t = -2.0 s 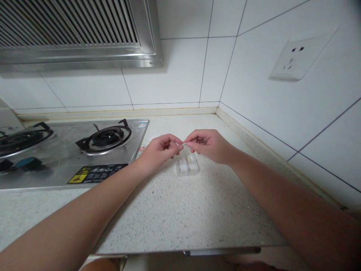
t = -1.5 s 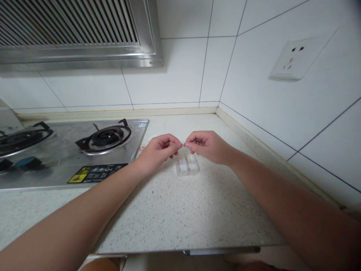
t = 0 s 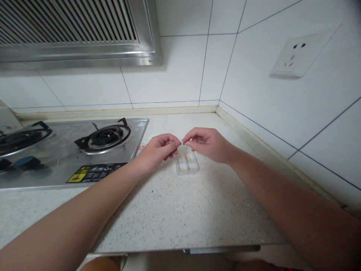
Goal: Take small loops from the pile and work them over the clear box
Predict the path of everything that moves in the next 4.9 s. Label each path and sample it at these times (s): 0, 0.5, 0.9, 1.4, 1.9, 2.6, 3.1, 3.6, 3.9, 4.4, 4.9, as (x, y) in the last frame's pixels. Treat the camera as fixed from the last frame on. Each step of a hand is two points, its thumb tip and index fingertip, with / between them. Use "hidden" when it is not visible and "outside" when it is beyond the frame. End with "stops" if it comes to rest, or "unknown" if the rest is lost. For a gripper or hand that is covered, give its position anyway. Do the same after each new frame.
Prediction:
small thin loop: (182, 144) (182, 142) (183, 144) (183, 148) (179, 163) (181, 160) stops
left hand: (182, 142)/(180, 146) (181, 142)/(180, 147) (182, 142)/(180, 148) (178, 141)/(178, 146) (178, 143)/(177, 148) (160, 138)/(159, 140) (142, 144)/(144, 143) (140, 148)/(143, 148) (140, 148)/(143, 149) (142, 147)/(142, 147) (143, 146)/(142, 146)
right hand: (187, 144)/(184, 143) (186, 145)/(183, 143) (186, 146)/(184, 144) (187, 148)/(185, 148) (185, 164)/(180, 166) (192, 150)/(189, 151) (195, 148)/(192, 149) stops

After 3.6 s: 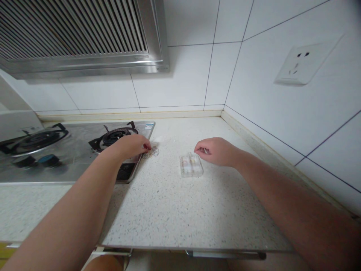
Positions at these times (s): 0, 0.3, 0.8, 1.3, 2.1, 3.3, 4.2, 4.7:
small thin loop: hidden hidden hidden (151, 148) (166, 147) (188, 149) (189, 152) (189, 152)
left hand: (147, 150)/(150, 150) (147, 150)/(149, 151) (149, 149)/(148, 149) (150, 149)/(148, 148) (164, 147)/(165, 147) (185, 150)/(185, 151) (188, 152)/(186, 153) (189, 153)/(185, 153)
right hand: (199, 152)/(197, 154) (199, 152)/(197, 154) (199, 153)/(197, 154) (199, 153)/(197, 155) (199, 154)/(197, 155) (192, 151)/(190, 152) stops

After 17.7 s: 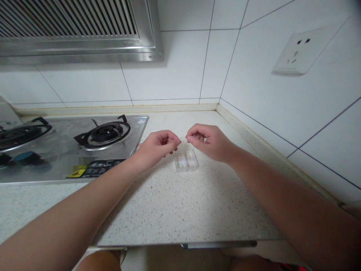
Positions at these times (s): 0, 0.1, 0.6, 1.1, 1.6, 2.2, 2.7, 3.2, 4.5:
small thin loop: (184, 140) (184, 140) (183, 142) (183, 143) (183, 141) (184, 141) (184, 142) (184, 142) (179, 152)
left hand: (180, 143)/(180, 144) (180, 143)/(180, 144) (182, 144)/(181, 146) (183, 146)/(182, 146) (182, 144)/(181, 145) (182, 144)/(181, 145) (183, 145)/(181, 145) (183, 146)/(181, 147) (174, 146)/(173, 148)
right hand: (189, 139)/(188, 141) (188, 140)/(188, 141) (187, 144)/(187, 143) (187, 144)/(187, 144) (187, 141)/(186, 142) (187, 142)/(186, 143) (187, 142)/(188, 143) (186, 143)/(189, 143) (181, 152)/(184, 151)

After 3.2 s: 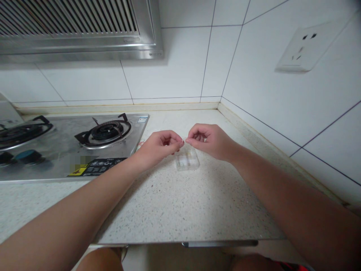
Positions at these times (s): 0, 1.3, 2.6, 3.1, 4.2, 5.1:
small thin loop: (185, 141) (180, 150) hidden hidden hidden hidden
small thin loop: hidden hidden hidden (151, 144) (182, 141) (184, 142)
left hand: (184, 144)/(182, 145) (174, 145)/(173, 147) (149, 143)/(150, 142) (150, 145)/(150, 145) (179, 141)/(179, 143) (183, 143)/(180, 144)
right hand: (187, 141)/(190, 142) (182, 151)/(185, 150) (199, 138)/(198, 140) (196, 141)/(196, 143) (185, 142)/(185, 145) (186, 143)/(187, 143)

